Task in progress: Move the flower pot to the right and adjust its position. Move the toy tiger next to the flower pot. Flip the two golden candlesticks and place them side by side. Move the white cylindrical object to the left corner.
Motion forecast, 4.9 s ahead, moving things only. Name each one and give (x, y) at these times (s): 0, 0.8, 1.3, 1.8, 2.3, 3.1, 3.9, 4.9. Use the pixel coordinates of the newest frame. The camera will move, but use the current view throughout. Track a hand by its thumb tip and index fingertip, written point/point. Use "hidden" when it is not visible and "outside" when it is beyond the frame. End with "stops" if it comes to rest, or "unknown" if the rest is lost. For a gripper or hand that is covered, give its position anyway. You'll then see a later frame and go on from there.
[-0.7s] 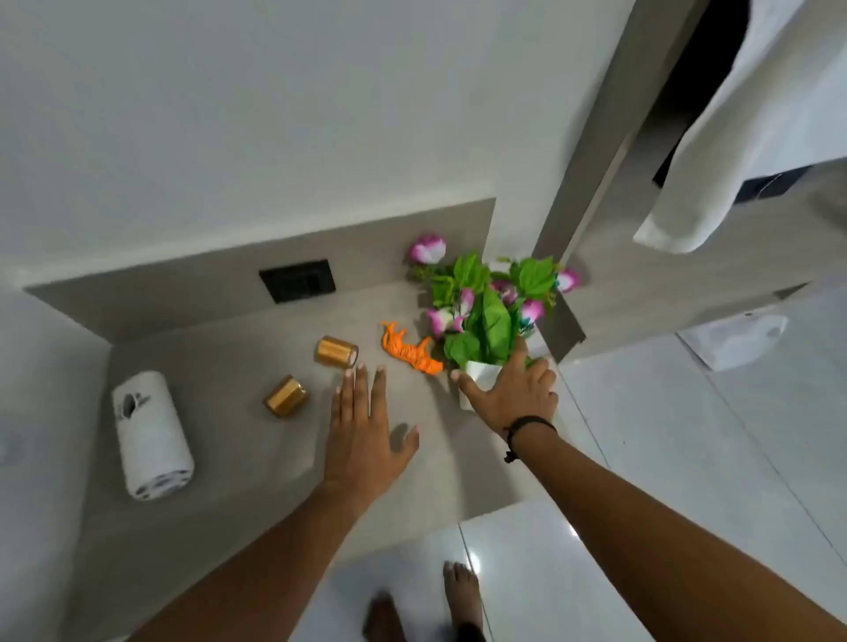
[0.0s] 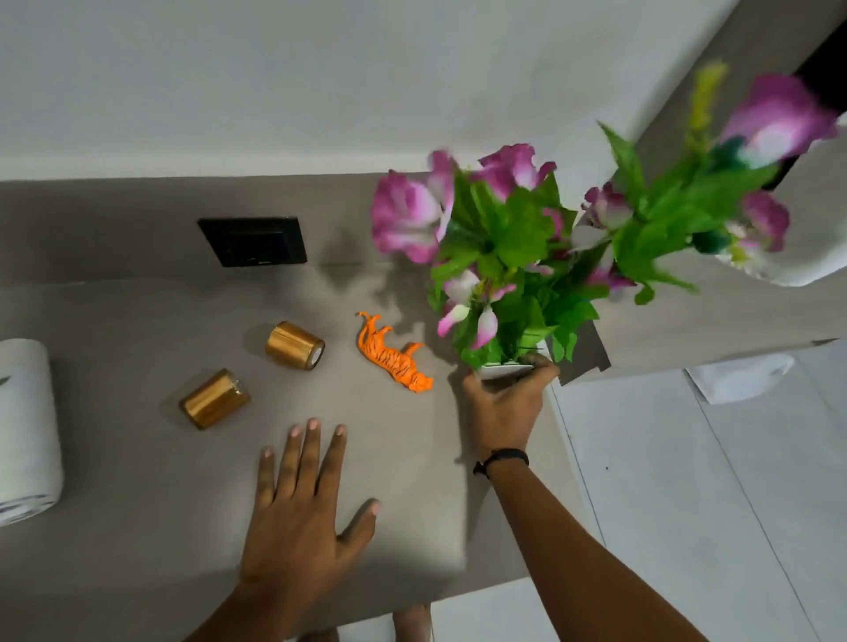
white pot of pink artificial flowers: (536, 258) (517, 219) stops
orange toy tiger: (392, 357) (386, 354) (393, 310) (394, 302) (401, 305) stops
golden candle holder: (214, 398) (214, 398) (214, 398) (214, 398) (220, 386) (219, 290) stops
golden candle holder: (295, 345) (295, 345) (295, 345) (295, 345) (281, 343) (315, 279) (307, 279) (307, 279)
white cylindrical air freshener: (24, 430) (24, 430) (24, 430) (24, 430) (24, 430) (24, 430) (7, 424) outside
left hand: (367, 505)/(335, 431) (370, 505)/(334, 431) (373, 503)/(334, 431) (375, 502)/(334, 429) (232, 398)/(204, 355) (246, 297)/(210, 269) (51, 427)/outside (42, 314)/outside
right hand: (471, 372)/(518, 358) (386, 379)/(402, 343) (387, 331)/(390, 312) (370, 318)/(406, 286) (265, 363)/(288, 326) (296, 294)/(320, 267) (287, 431)/(307, 382) (275, 444)/(311, 379)

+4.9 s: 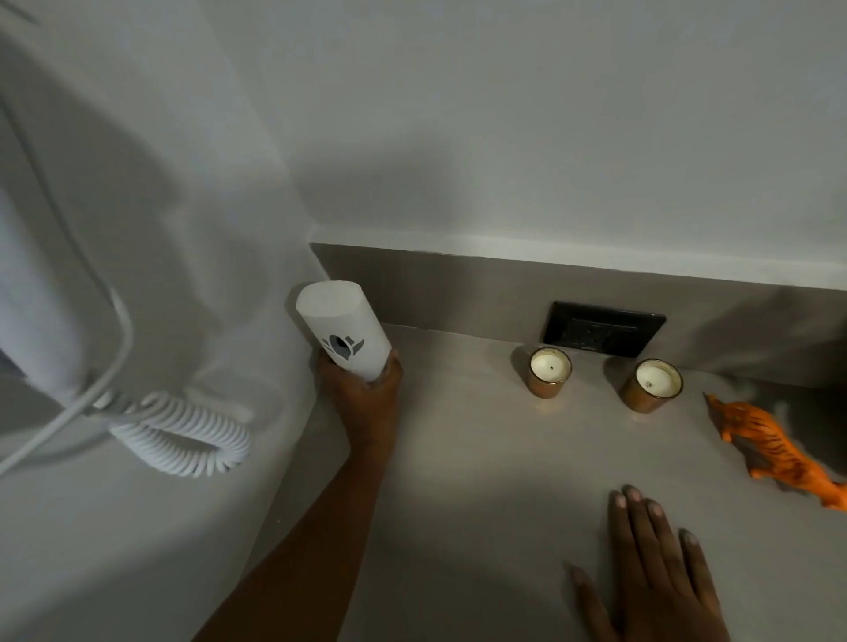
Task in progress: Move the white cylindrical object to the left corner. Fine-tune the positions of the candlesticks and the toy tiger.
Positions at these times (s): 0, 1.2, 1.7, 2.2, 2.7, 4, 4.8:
orange toy tiger: (778, 453) (778, 453) (778, 453) (778, 453) (778, 453) (779, 423) (784, 432)
left hand: (397, 357)/(335, 338) (564, 377)/(522, 369) (454, 425)/(360, 414) (390, 354)/(341, 352) (427, 392)/(338, 388) (560, 505)/(522, 427) (552, 508)/(516, 433)
right hand: (574, 568)/(621, 500) (622, 397)/(661, 380) (581, 559)/(637, 501) (563, 612)/(624, 544) (570, 614)/(632, 545) (775, 448)/(828, 438) outside

